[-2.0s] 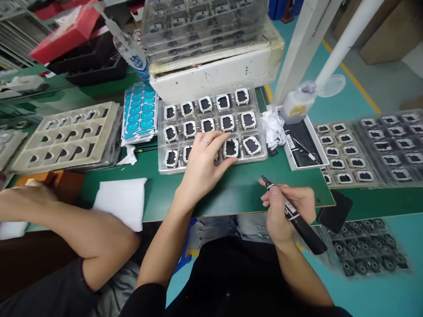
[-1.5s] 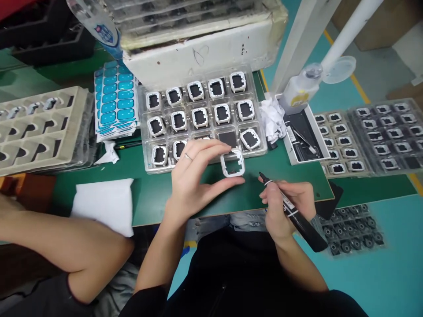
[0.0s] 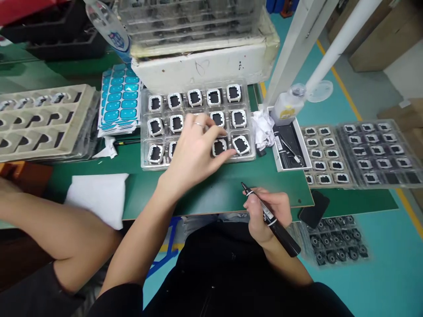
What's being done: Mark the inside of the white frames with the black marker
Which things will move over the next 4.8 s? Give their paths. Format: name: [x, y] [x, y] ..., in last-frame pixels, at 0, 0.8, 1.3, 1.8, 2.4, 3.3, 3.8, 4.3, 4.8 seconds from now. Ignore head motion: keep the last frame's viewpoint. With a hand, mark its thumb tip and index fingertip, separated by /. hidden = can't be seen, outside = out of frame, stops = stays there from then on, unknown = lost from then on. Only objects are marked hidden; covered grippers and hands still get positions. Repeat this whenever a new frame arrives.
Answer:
black marker: [272, 221] [281, 227] [269, 220] [256, 218] [253, 214] [252, 214] [250, 214] [252, 213] [261, 216]
white square frame: [241, 144] [242, 141] [221, 188] stops
left hand: [235, 152]/[226, 139] [237, 148]/[240, 135] [230, 200]/[224, 178] [231, 199]/[226, 182] [229, 195]/[228, 182] [229, 196]/[227, 182] [229, 196]/[228, 182] [230, 196]/[228, 181] [235, 202]/[227, 179]
right hand: [251, 196]/[257, 200] [262, 201]/[270, 205] [248, 199]/[257, 200] [229, 198]/[228, 205] [229, 196]/[227, 197] [228, 193]/[226, 199] [226, 193]/[224, 198] [228, 191]/[227, 197] [231, 195]/[230, 205]

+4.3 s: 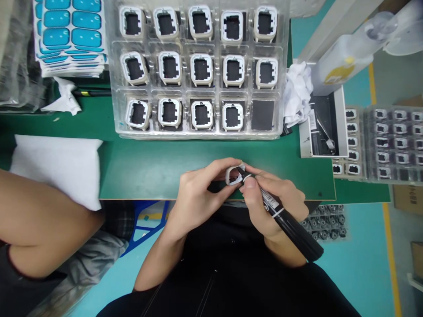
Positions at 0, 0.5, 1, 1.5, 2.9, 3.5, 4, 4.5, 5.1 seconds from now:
black marker: [281, 215] [289, 218] [283, 216] [277, 215] hidden hidden hidden [299, 221] [301, 209]
white square frame: [235, 174] [236, 174] [234, 174] [234, 174] [238, 172] [268, 108] [264, 112] stops
white square frame: [134, 68] [134, 68] [134, 68] [134, 68] [134, 68] [134, 68] [134, 62] [133, 53] [227, 161]
left hand: [241, 183]/[243, 165] [249, 192]/[241, 162] [242, 184]/[243, 165] [239, 183]/[243, 164] [244, 182]/[247, 158] [266, 126]/[276, 92] [159, 63]/[140, 49] [147, 64]/[131, 46] [242, 177]/[236, 149]

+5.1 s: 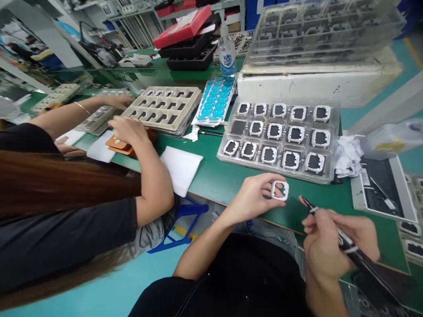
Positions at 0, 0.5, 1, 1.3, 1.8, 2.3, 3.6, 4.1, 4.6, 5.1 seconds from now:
black marker: [350, 250] [323, 226] [323, 224] [323, 223] [313, 224] [314, 224] [331, 236] [348, 241] [362, 227] [350, 228]
white square frame: [280, 190] [277, 195] [278, 195] [278, 196] [278, 196] [277, 197] [279, 195] [274, 183] [237, 127] hidden
left hand: [288, 208]/[286, 183] [281, 207]/[282, 189] [281, 206]/[283, 190] [280, 206]/[283, 190] [279, 204]/[283, 191] [280, 205]/[284, 191] [288, 210]/[286, 190] [281, 197]/[279, 175] [242, 128]/[239, 113] [259, 138]/[257, 123]
right hand: [317, 207]/[320, 219] [290, 196]/[295, 205] [290, 195]/[294, 204] [290, 194]/[294, 204] [287, 195]/[289, 205] [289, 196]/[290, 205] [295, 204]/[304, 210] [322, 203]/[330, 210] [327, 201]/[325, 198] [312, 204]/[316, 201]

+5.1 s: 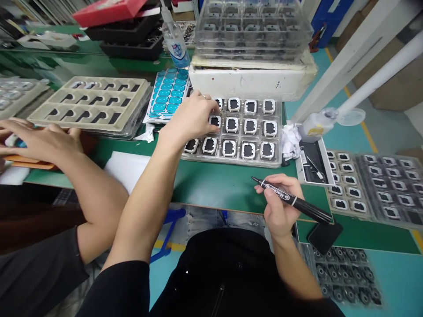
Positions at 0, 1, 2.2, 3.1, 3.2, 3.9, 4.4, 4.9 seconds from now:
black marker: [293, 200] [304, 201] [275, 210] [268, 210] stops
white square frame: [215, 122] [215, 124] [241, 182] stops
left hand: [221, 131]/[217, 117] [223, 127]/[214, 115] [250, 192]/[247, 178] [244, 190]/[247, 178] stops
right hand: [266, 186]/[269, 183] [274, 189]/[277, 192] [246, 188]/[250, 189] [244, 187]/[246, 187] stops

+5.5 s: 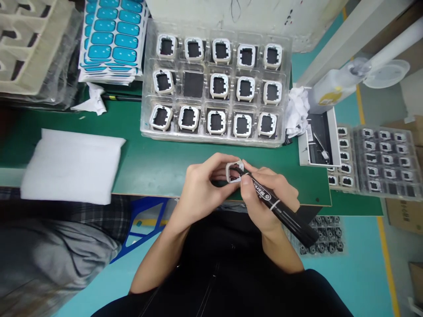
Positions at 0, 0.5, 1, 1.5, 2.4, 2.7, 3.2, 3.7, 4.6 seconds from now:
left hand: [248, 182]/[240, 164] [254, 188]/[239, 165] [248, 184]/[241, 165] [241, 180]/[242, 165] stops

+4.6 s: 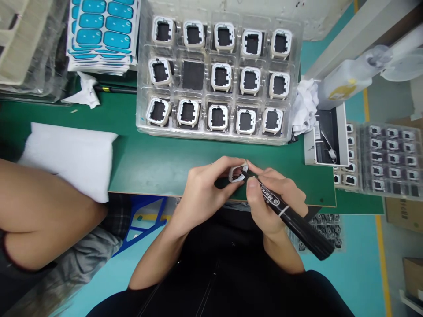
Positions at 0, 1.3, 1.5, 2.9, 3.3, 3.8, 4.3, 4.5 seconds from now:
black marker: [286, 212] [296, 206] [299, 214] [292, 205] [311, 214] [256, 197] [217, 172] [217, 174]
white square frame: [238, 173] [238, 173] [238, 172] [238, 171] [183, 81] [192, 74] stops
left hand: [241, 180]/[245, 165] [254, 193]/[246, 162] [249, 188]/[247, 162] [248, 184]/[246, 157] [205, 110]/[187, 53] [249, 182]/[237, 154] [223, 179]/[231, 167] [228, 177]/[233, 168]
right hand: [247, 177]/[250, 184] [257, 181]/[266, 180] [258, 187]/[265, 185] [250, 176]/[260, 179] [277, 178]/[290, 177] [253, 175]/[253, 164] [336, 140]/[327, 134] [327, 137]/[318, 139]

